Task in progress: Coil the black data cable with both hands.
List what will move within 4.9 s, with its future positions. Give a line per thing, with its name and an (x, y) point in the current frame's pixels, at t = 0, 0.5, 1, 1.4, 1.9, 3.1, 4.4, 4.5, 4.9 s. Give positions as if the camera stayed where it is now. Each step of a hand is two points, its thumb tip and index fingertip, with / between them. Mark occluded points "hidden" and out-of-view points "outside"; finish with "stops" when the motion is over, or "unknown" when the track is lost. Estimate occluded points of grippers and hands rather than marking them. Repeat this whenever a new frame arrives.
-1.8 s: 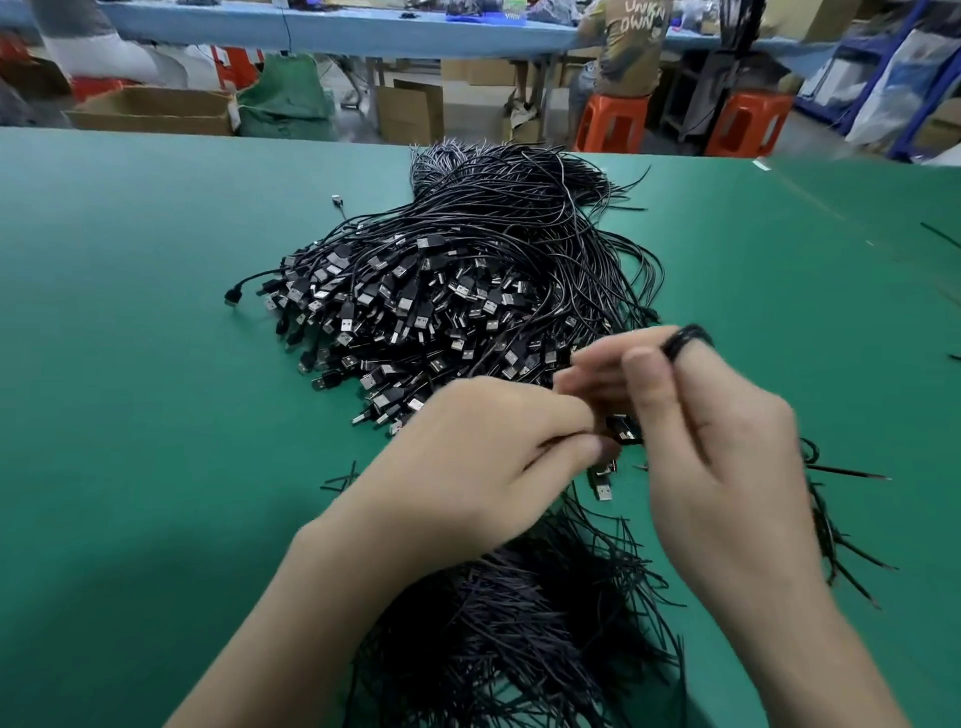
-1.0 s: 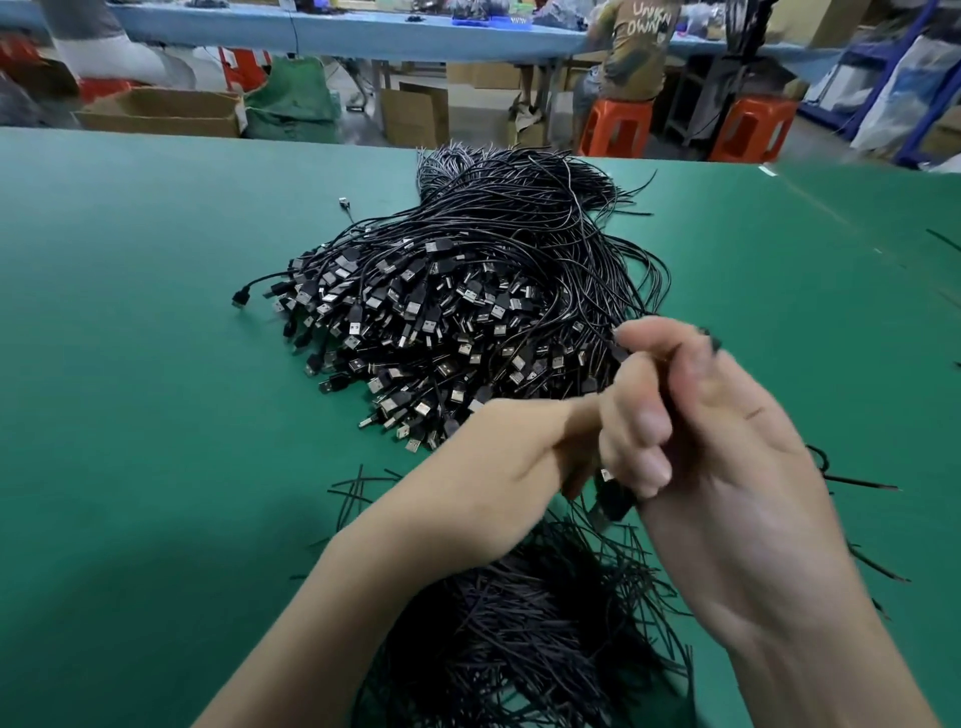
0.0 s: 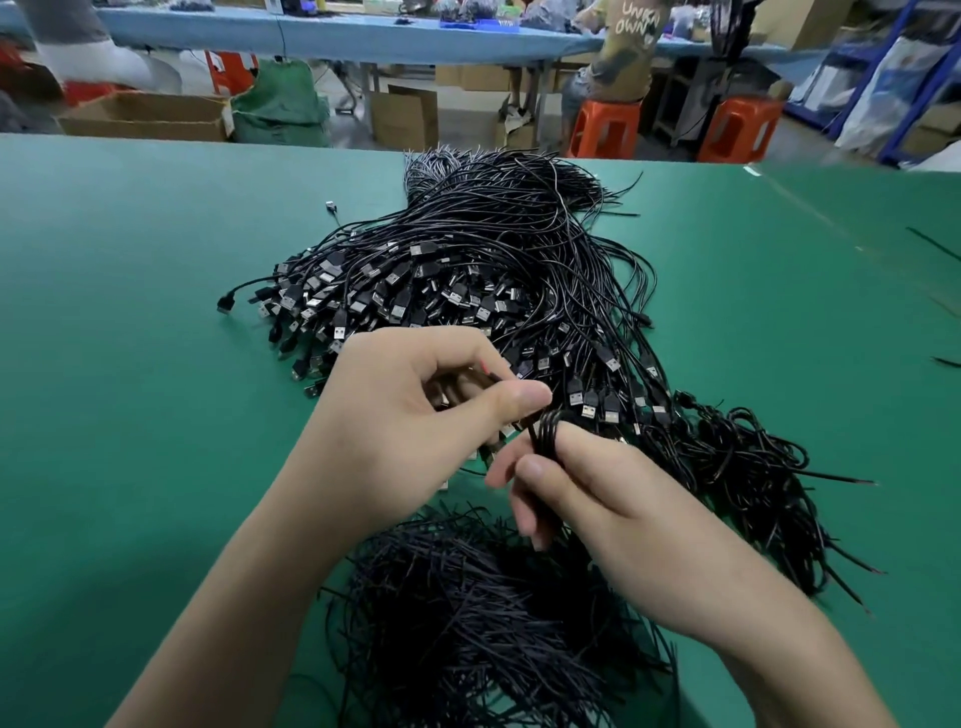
black USB data cable: (547, 435) (561, 427) (549, 417) (520, 435) (520, 421) (541, 386) (573, 430) (570, 431) (574, 418)
left hand: (540, 387)/(518, 417) (554, 421)/(580, 391) (542, 387)/(530, 399) (527, 372)/(520, 387) (517, 354)/(514, 370) (541, 370)/(567, 358) (551, 399)/(566, 401) (551, 412)/(565, 415) (538, 399)/(549, 398)
right hand: (518, 452)/(498, 494) (534, 440)/(492, 484) (541, 414)/(523, 438) (545, 401)/(507, 444) (510, 426)/(493, 493) (552, 395)/(540, 459) (582, 379)/(544, 410) (574, 383)/(552, 430) (588, 380)/(538, 408)

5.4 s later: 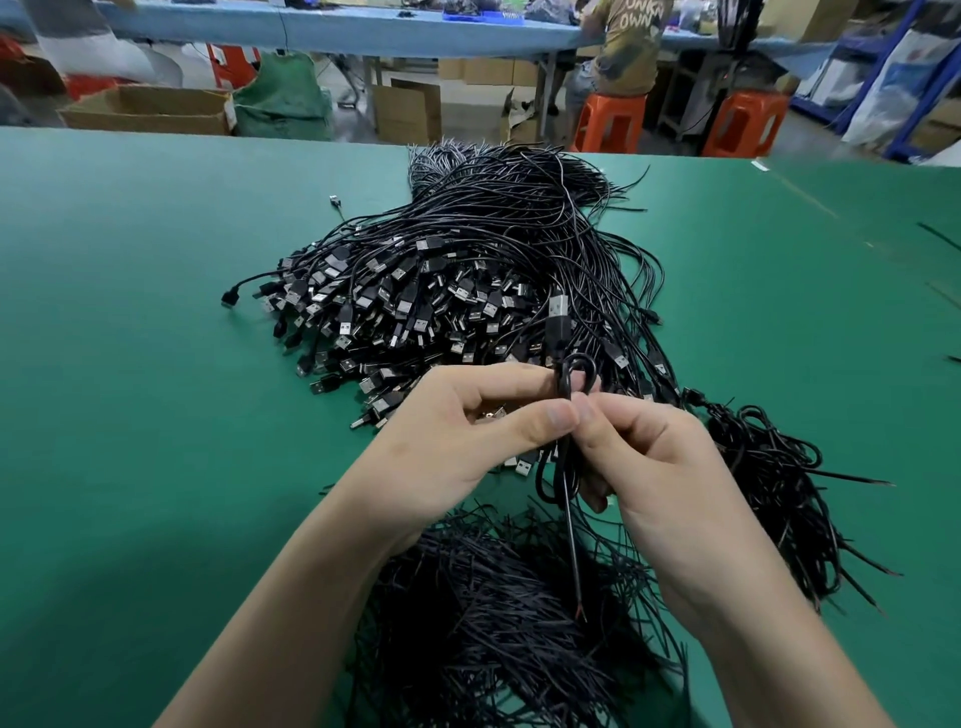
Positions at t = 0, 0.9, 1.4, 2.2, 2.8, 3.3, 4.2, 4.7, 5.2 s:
black USB data cable: (568, 423) (583, 386) (560, 361) (539, 355) (596, 367) (578, 376) (582, 367) (571, 373) (581, 379)
black twist tie: hidden hidden hidden hidden hidden hidden hidden (585, 410) (577, 392)
left hand: (575, 398)/(600, 381) (588, 395)/(593, 400) (563, 363)/(583, 372) (556, 371)/(550, 428) (528, 555)/(525, 551) (523, 478)/(511, 495) (523, 388)/(569, 379) (552, 393)/(558, 412) (560, 375)/(569, 444)
right hand: (568, 391)/(546, 456) (609, 361)/(512, 433) (568, 380)/(555, 464) (548, 392)/(543, 462) (603, 388)/(605, 447) (582, 398)/(599, 461) (580, 385)/(572, 452) (563, 387)/(564, 467) (577, 397)/(571, 470)

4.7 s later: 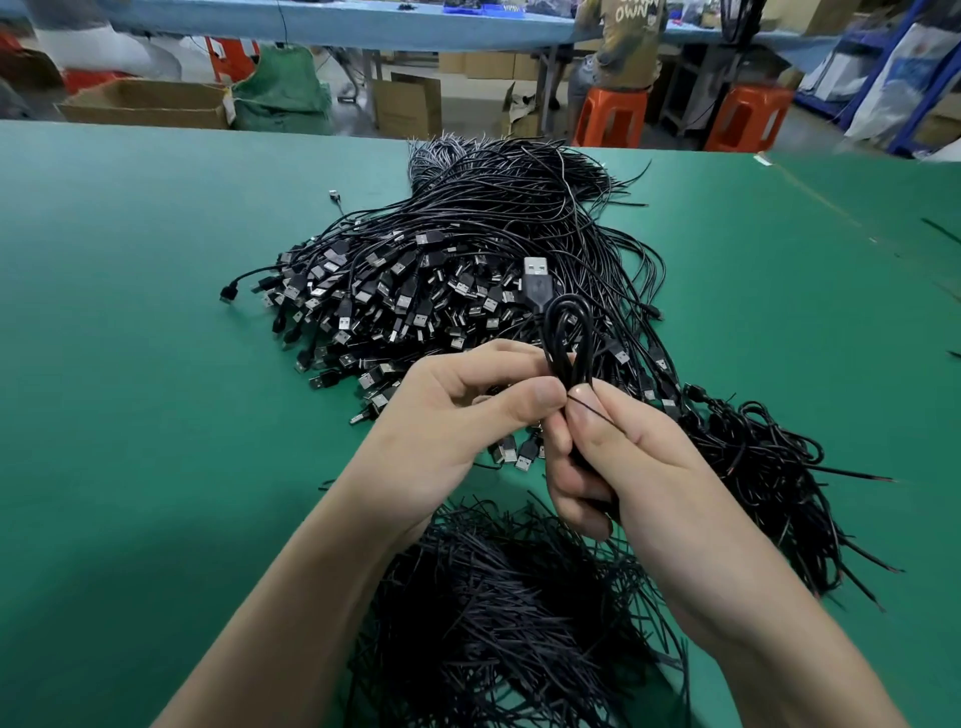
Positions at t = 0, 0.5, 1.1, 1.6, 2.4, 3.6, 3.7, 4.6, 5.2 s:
black USB data cable: (572, 368) (582, 373) (559, 385) (562, 380) (562, 383) (578, 392) (590, 411) (577, 404) (592, 388)
black twist tie: (586, 405) (578, 387) (579, 379) (578, 380) (583, 382) (605, 387) (608, 389) (585, 397) (607, 382)
left hand: (552, 388)/(559, 407) (561, 369)/(570, 439) (544, 375)/(546, 419) (560, 372)/(560, 421) (556, 367)/(595, 389) (550, 378)/(596, 391) (527, 364)/(588, 383) (570, 413)/(590, 351) (570, 382)/(601, 391)
right hand: (564, 381)/(564, 462) (578, 391)/(572, 465) (560, 403)/(539, 454) (565, 394)/(560, 458) (575, 385)/(591, 373) (610, 372)/(625, 392) (613, 375)/(628, 396) (594, 393)/(613, 444) (613, 371)/(611, 430)

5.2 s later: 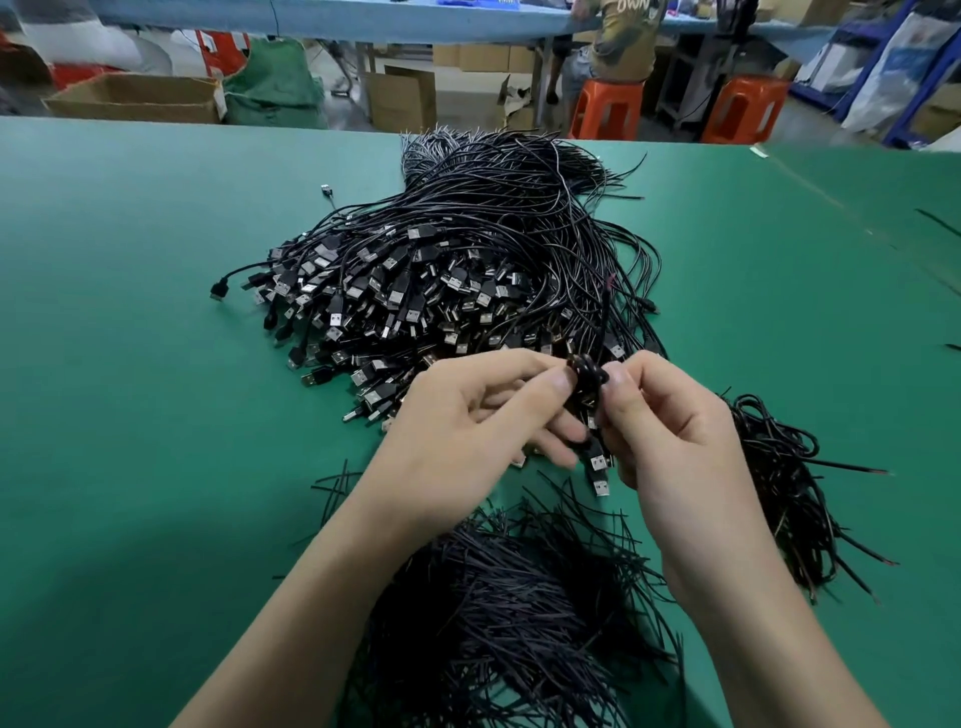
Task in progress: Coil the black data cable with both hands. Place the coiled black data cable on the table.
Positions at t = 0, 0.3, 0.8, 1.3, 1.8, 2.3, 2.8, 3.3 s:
black USB data cable: (586, 383) (575, 389) (588, 382) (604, 399) (586, 378) (611, 412) (666, 398) (745, 429)
black twist tie: (601, 377) (580, 379) (583, 379) (587, 378) (590, 378) hidden hidden hidden
left hand: (563, 377)/(594, 386) (565, 375)/(571, 357) (561, 387)/(596, 357) (564, 357)/(612, 392) (585, 401)/(568, 320) (564, 386)/(606, 359) (562, 404)/(581, 335) (448, 226)/(438, 200)
right hand: (607, 365)/(605, 425) (591, 369)/(608, 431) (611, 382)/(620, 426) (621, 359)/(639, 420) (610, 359)/(628, 431) (591, 391)/(630, 430) (656, 368)/(663, 383) (691, 414)/(715, 401)

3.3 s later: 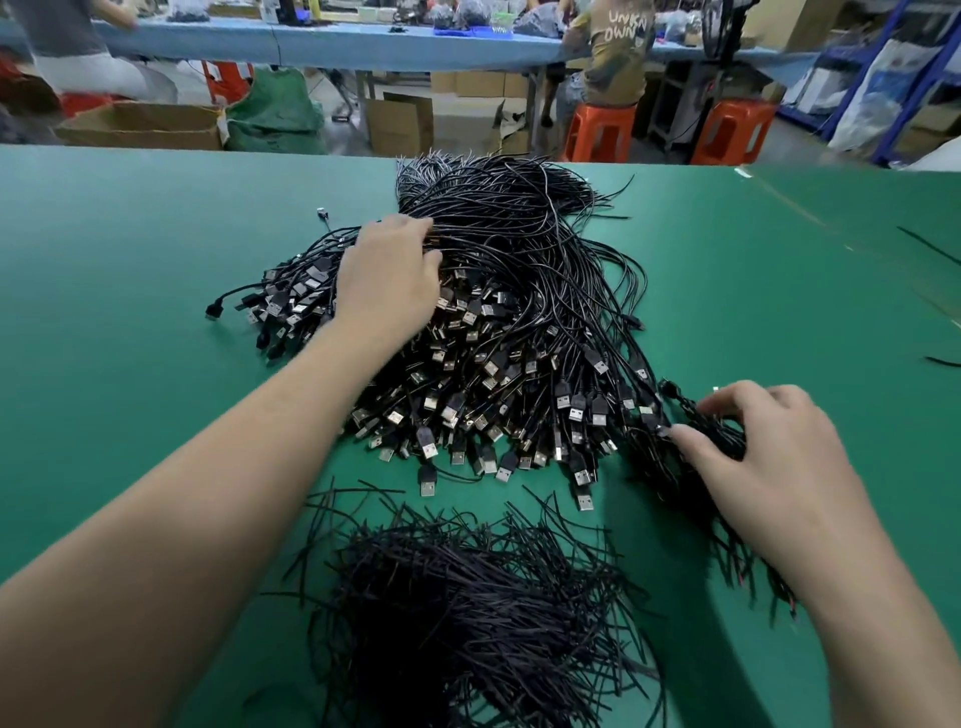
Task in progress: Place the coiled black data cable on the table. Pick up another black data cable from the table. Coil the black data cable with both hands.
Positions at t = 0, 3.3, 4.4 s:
black USB data cable: (721, 443) (696, 453) (696, 453)
black USB data cable: hidden (553, 471) (586, 429)
left hand: (434, 248)/(425, 224) (533, 391)/(480, 429) (532, 378)/(574, 379)
right hand: (669, 429)/(692, 416) (537, 384)/(467, 493) (571, 388)/(534, 444)

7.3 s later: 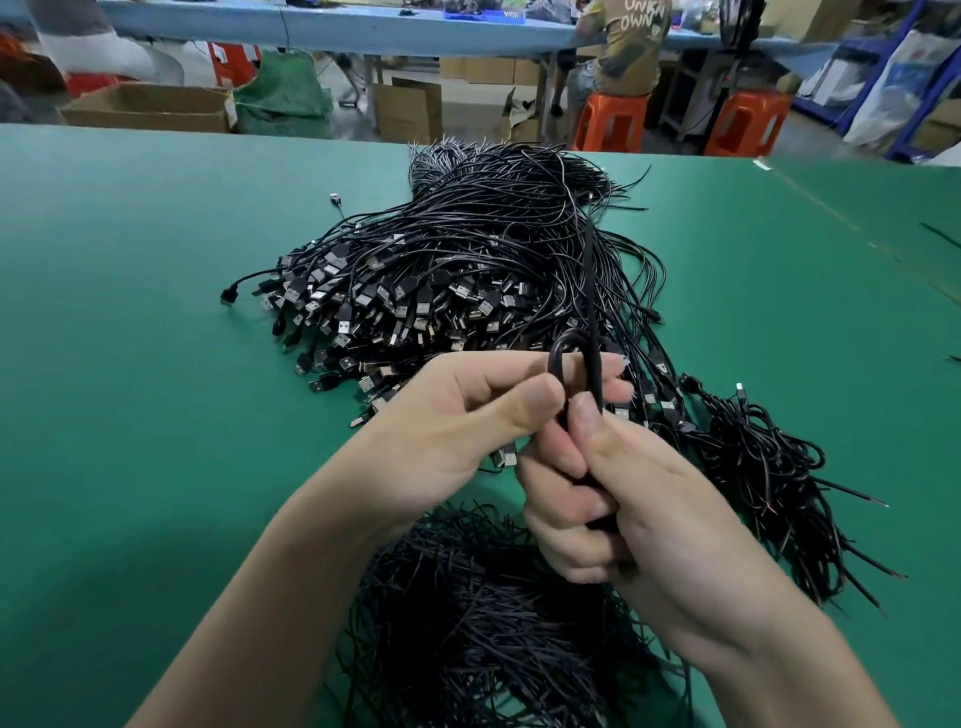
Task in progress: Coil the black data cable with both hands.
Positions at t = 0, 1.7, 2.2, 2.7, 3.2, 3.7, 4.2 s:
black USB data cable: (580, 413) (605, 400) (570, 423) (564, 442) (540, 384) (603, 369) (579, 376)
left hand: (568, 377)/(614, 369) (578, 392)/(627, 373) (563, 387)/(578, 401) (559, 413)/(581, 406) (549, 369)/(565, 374) (560, 533)/(548, 535) (550, 569)/(530, 557)
right hand: (567, 394)/(578, 474) (617, 360)/(574, 389) (568, 397)/(537, 451) (557, 412)/(545, 486) (545, 403)/(519, 466) (606, 386)/(619, 455) (588, 394)/(606, 459)

